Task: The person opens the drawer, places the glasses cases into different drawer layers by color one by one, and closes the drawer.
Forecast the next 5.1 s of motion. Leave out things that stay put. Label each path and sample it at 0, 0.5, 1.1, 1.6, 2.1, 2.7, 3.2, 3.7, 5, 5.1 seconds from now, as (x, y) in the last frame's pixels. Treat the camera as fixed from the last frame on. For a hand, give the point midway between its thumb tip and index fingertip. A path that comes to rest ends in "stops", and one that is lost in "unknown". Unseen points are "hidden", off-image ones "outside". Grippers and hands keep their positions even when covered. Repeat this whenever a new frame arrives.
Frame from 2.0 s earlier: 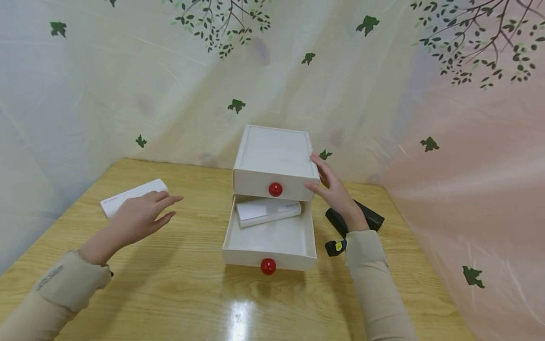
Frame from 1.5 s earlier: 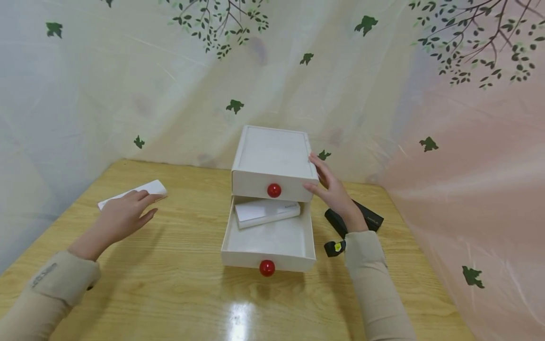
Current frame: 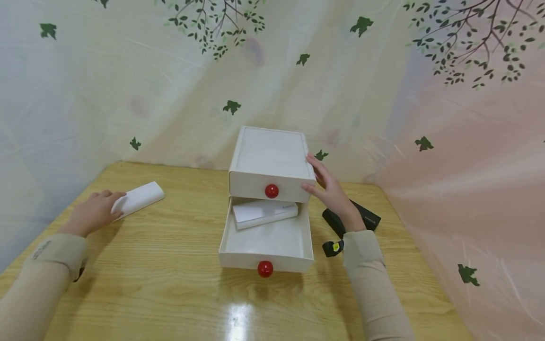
white glasses case: (135, 200) (134, 200) (139, 202) (142, 210) (143, 214) (150, 211) (155, 213) (160, 212) (195, 212) (199, 211)
left hand: (125, 205) (124, 206) (129, 209) (134, 217) (135, 220) (140, 218) (144, 222) (147, 223) (183, 219) (187, 219)

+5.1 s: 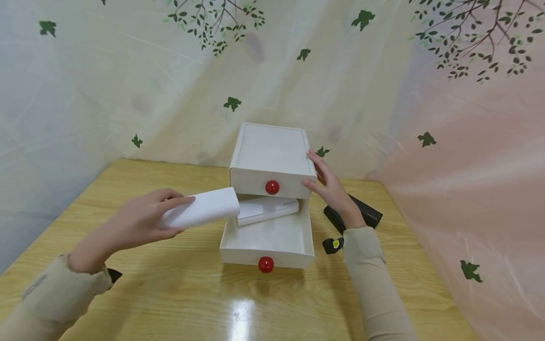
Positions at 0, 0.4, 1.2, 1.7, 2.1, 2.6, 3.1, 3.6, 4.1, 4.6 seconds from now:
white glasses case: (199, 208) (212, 209) (238, 213) (246, 216) (254, 218) (260, 221) (268, 225) (268, 232) (269, 228) (268, 225)
left hand: (187, 216) (201, 217) (225, 220) (233, 222) (240, 223) (248, 224) (256, 228) (260, 235) (260, 233) (262, 229)

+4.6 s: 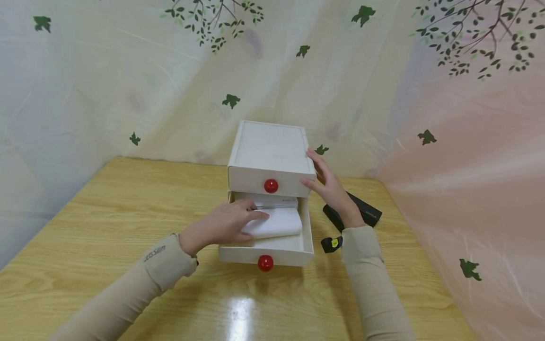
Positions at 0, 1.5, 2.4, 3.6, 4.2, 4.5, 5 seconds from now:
white drawer with red knob: (267, 242) (267, 242) (267, 242) (267, 242) (267, 240) (267, 235) (267, 227)
left hand: (261, 228) (261, 222) (269, 252) (263, 276) (268, 267) (268, 260) (268, 247)

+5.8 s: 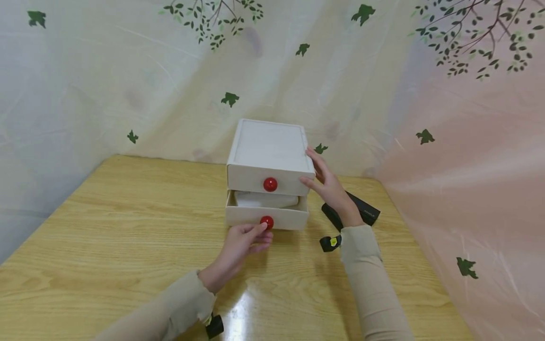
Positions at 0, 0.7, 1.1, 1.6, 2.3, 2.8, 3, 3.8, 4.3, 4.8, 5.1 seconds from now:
left hand: (269, 227) (269, 217) (269, 212) (269, 210) (269, 210) (266, 215) (264, 216) (234, 177) (234, 160) (243, 157) (240, 158)

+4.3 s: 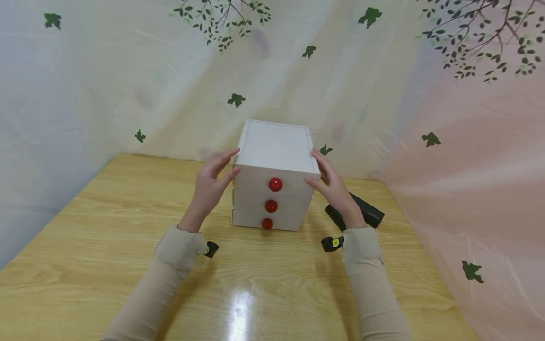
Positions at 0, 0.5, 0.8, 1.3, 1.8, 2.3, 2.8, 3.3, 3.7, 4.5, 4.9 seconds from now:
left hand: (240, 160) (248, 157) (246, 158) (245, 158) (245, 159) (244, 155) stops
right hand: (310, 163) (310, 163) (310, 164) (310, 163) (313, 165) (318, 174) (318, 185) (318, 195) (312, 209) (291, 227) (283, 228)

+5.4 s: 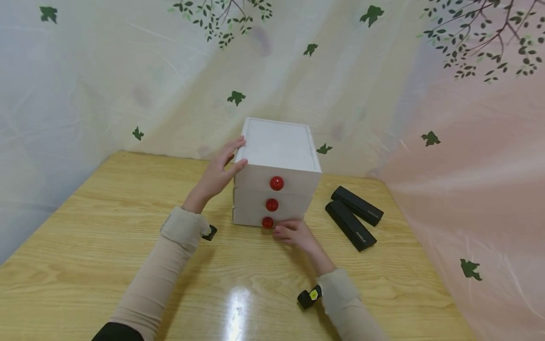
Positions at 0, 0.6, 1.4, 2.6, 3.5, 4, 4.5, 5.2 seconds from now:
white drawer with red knob: (268, 219) (268, 219) (268, 218) (267, 219) (266, 224) (266, 227) (267, 230) (266, 235)
right hand: (278, 227) (269, 225) (267, 220) (266, 220) (265, 229) (266, 235) (267, 241) (267, 249)

